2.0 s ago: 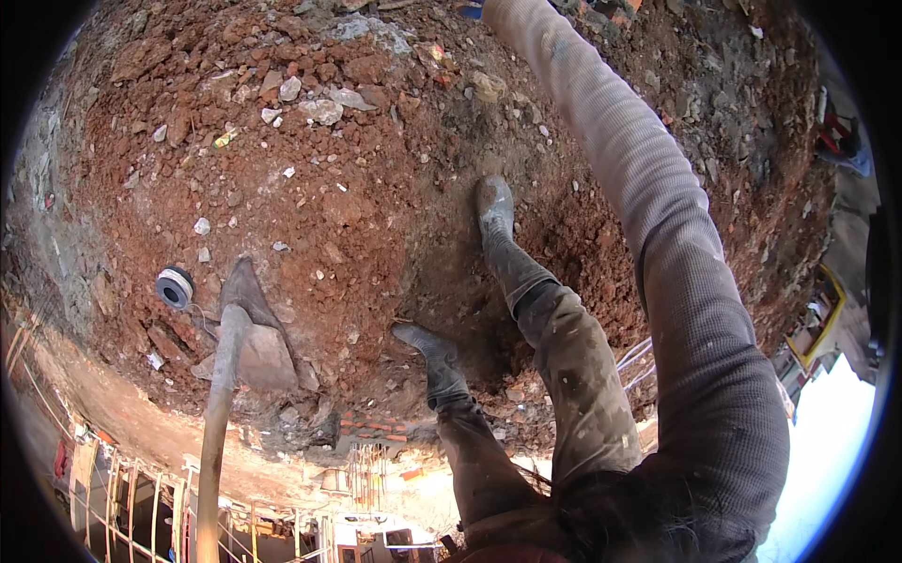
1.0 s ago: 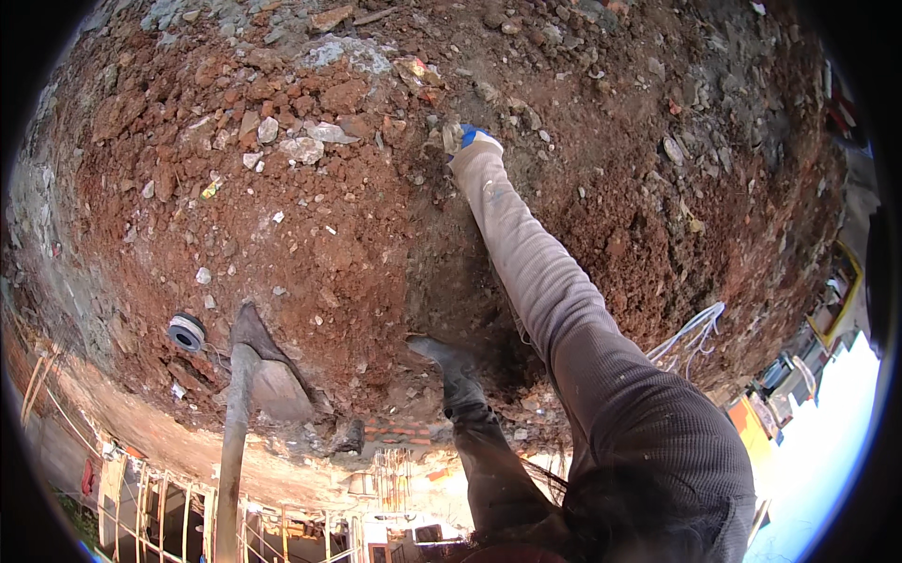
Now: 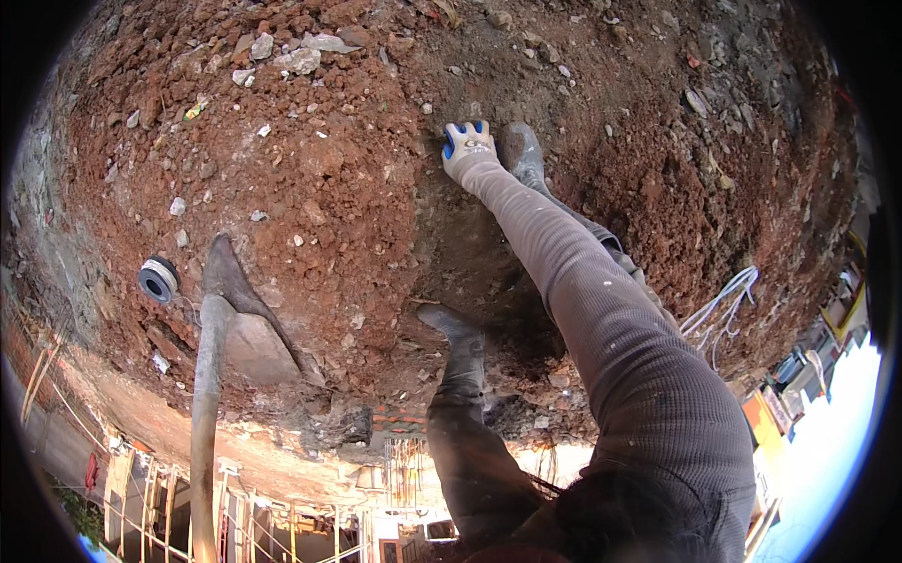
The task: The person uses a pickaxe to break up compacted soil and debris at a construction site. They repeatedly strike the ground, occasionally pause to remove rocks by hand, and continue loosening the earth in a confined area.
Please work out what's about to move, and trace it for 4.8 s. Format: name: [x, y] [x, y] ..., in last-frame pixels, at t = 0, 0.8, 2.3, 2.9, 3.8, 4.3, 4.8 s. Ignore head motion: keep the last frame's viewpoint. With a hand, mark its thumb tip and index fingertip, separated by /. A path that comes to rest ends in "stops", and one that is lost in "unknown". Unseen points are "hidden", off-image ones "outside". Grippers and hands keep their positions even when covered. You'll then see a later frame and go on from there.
wooden-handled digging hoe: [206, 401] [261, 512] [576, 139] [725, 91] [613, 220] [725, 172] [573, 212]
left hand: outside outside [616, 323]/[604, 313] [689, 213]/[670, 182] [581, 430]/[567, 414] [663, 284]/[653, 252] [571, 348]/[558, 336]
right hand: [449, 150]/[449, 128] [391, 428]/[391, 407] [590, 100]/[611, 107] [726, 4]/[724, 12] [579, 226]/[599, 227] [749, 54]/[750, 68] [555, 174]/[571, 173]

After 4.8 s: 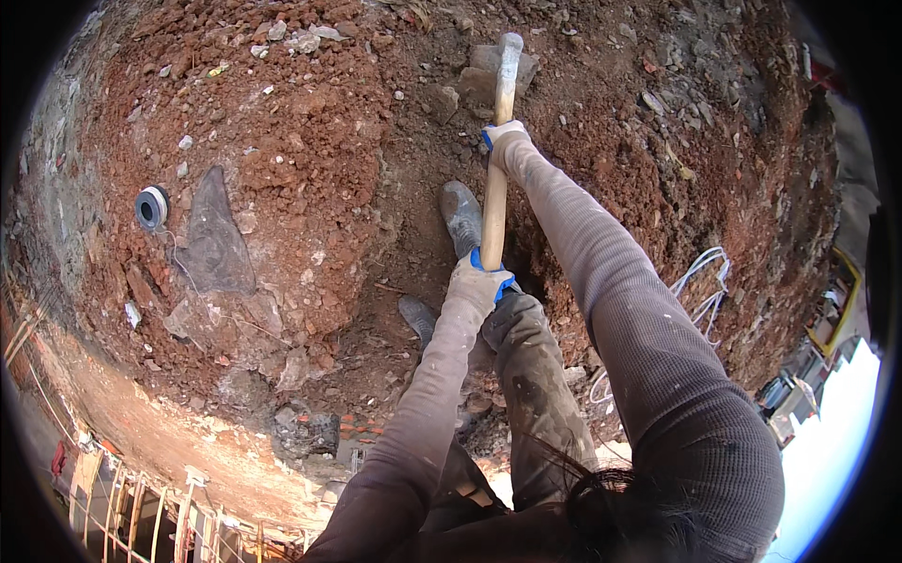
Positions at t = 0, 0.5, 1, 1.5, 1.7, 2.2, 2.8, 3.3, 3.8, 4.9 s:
wooden-handled digging hoe: [500, 141] [484, 303] [563, 207] [467, 183] [476, 167] [492, 133] [466, 218] [471, 266] [434, 289] [329, 355]
large angular tan rock: [441, 101] [431, 176] [421, 178] [421, 178] [421, 178] [421, 178] [421, 178] [421, 178] [421, 178] [318, 451]
left hand: [513, 263]/[500, 255] [466, 444]/[455, 430] [519, 285]/[507, 258] [488, 317]/[475, 307] [495, 311]/[482, 303] [543, 243]/[531, 243] [471, 341]/[459, 323] [464, 418]/[455, 405] [411, 410]/[402, 394] [369, 403]/[370, 382]
right hand: [486, 121]/[504, 124] [460, 309]/[480, 307] [577, 88]/[579, 94] [446, 180]/[464, 180] [455, 167]/[471, 173] [474, 118]/[487, 117] [453, 193]/[468, 190] [455, 274]/[469, 271] [464, 275]/[450, 274] [341, 459]/[334, 425]

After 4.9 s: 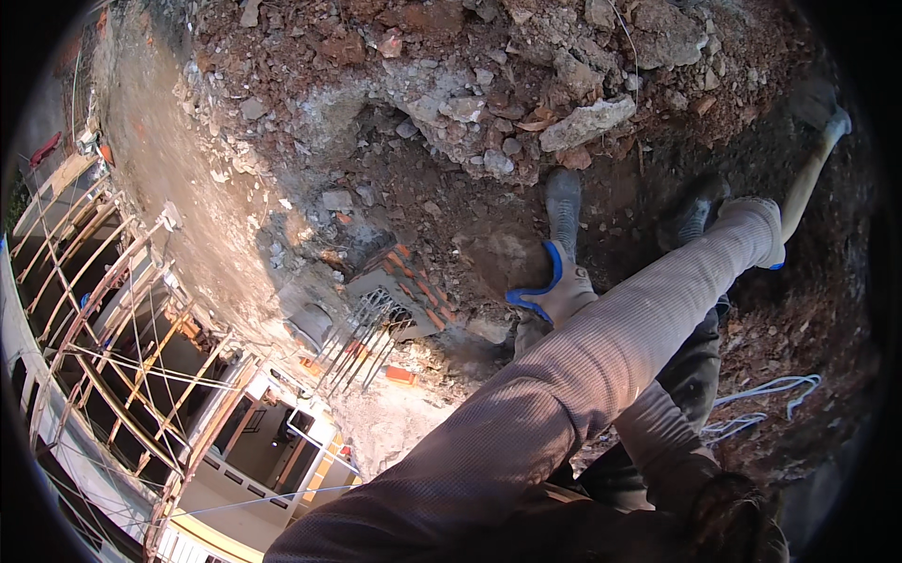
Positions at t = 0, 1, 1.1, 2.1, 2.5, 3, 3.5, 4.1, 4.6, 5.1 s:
wooden-handled digging hoe: [806, 180] [817, 200] [821, 200] [826, 189] hidden [814, 189] hidden [861, 202] [850, 194] hidden
left hand: [776, 265]/[760, 241] [763, 287]/[766, 255] [764, 293]/[767, 262] [806, 263]/[800, 244] unknown
right hand: [515, 296]/[545, 239] [833, 178]/[814, 174] [830, 182]/[816, 183] [819, 166]/[814, 176] unknown

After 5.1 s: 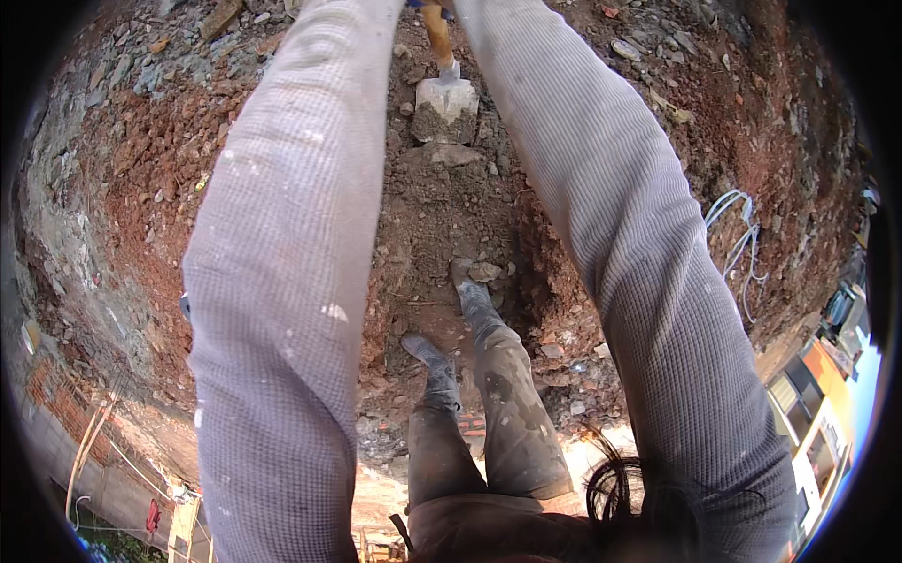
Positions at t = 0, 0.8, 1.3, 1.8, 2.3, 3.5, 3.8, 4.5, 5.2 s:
wooden-handled digging hoe: [438, 35] [309, 82] [364, 111] [409, 127] hidden outside outside outside outside
oblong brown rock: [444, 159] [444, 159] [444, 159] [419, 162] [413, 161] [597, 388] [628, 411] outside [382, 536]
left hand: outside [258, 35]/[270, 45] [271, 33]/[281, 40] [284, 25]/[298, 37] unknown
right hand: [426, 6]/[434, 5] [392, 81]/[411, 80] [428, 201]/[424, 172] [427, 192]/[423, 155] [435, 171]/[416, 140] [603, 488]/[644, 443] [611, 500]/[651, 464] outside outside/[366, 562]

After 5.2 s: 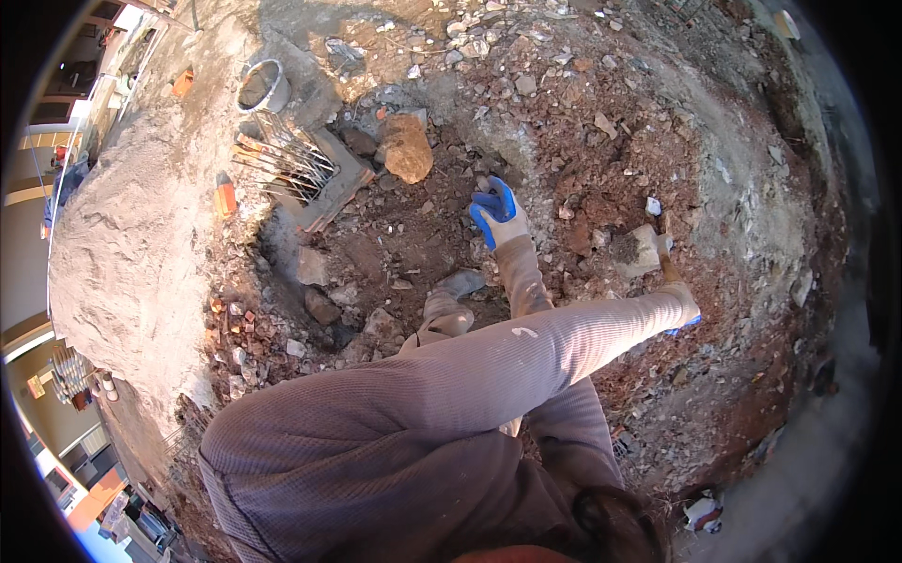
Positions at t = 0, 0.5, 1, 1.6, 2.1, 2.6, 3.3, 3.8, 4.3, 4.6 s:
wooden-handled digging hoe: [668, 265] [651, 251] [682, 304] [672, 309] [661, 349] [597, 436] [571, 454] [565, 399] [529, 390] [562, 436]
oblong brown rock: [406, 146] [334, 114] hidden hidden hidden hidden hidden hidden hidden hidden
left hand: [661, 319]/[668, 309] [645, 310]/[657, 298] [693, 312]/[691, 309] [675, 303]/[667, 306] [627, 350]/[627, 339] [569, 453]/[582, 438] [557, 454]/[560, 449] [544, 409]/[544, 405] [488, 366]/[493, 361] [544, 427]/[549, 424]
right hand: [475, 212]/[490, 182] [553, 414]/[551, 415] [474, 436]/[474, 435] [406, 404]/[401, 401] [512, 475]/[510, 482] [610, 427]/[600, 419] [589, 452]/[585, 453] [566, 388]/[561, 391] [532, 382]/[529, 384] [594, 444]/[589, 444]

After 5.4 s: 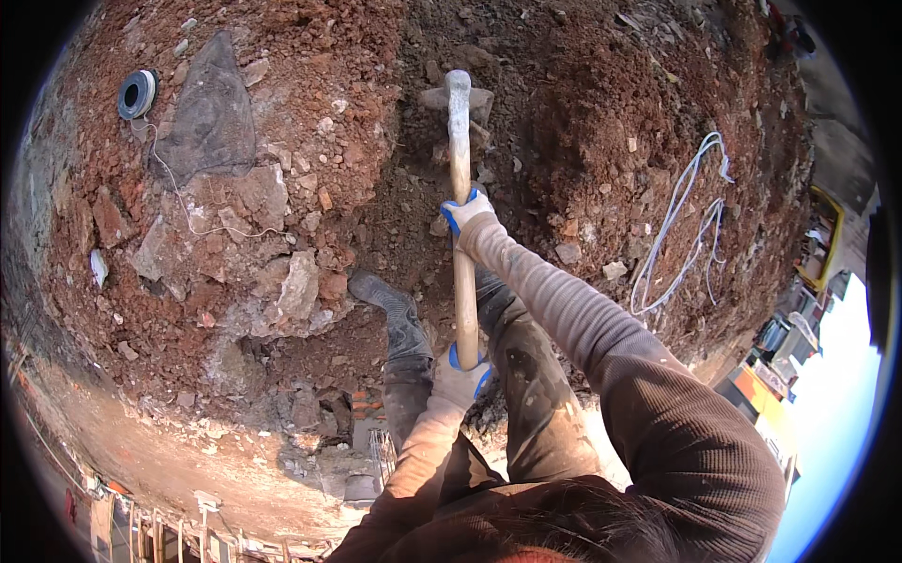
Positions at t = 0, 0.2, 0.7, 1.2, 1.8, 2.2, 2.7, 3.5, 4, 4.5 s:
wooden-handled digging hoe: [461, 204] [461, 238] [529, 59] [499, 184] [479, 260] [500, 118] [482, 135] [489, 168] [497, 132] [507, 236]
small wedge-shaped gray-brown rock: hidden hidden hidden [469, 79] [418, 165] [418, 167] [418, 167] [418, 167] [418, 167] hidden
left hand: [489, 366]/[475, 354] [472, 390]/[459, 378] [542, 130]/[528, 123] [514, 313]/[502, 305] [469, 398]/[461, 386] [508, 190]/[495, 182] [488, 255]/[472, 237] [489, 281]/[477, 264] [530, 226]/[520, 222] [502, 390]/[491, 380]
right hand: [440, 203]/[461, 202] [439, 248]/[451, 243] [501, 4]/[509, 13] [483, 166]/[497, 166] [459, 273]/[468, 269] [489, 43]/[498, 49] [468, 127]/[485, 127] [478, 140]/[490, 138] [473, 108]/[485, 104] [486, 247]/[507, 240]

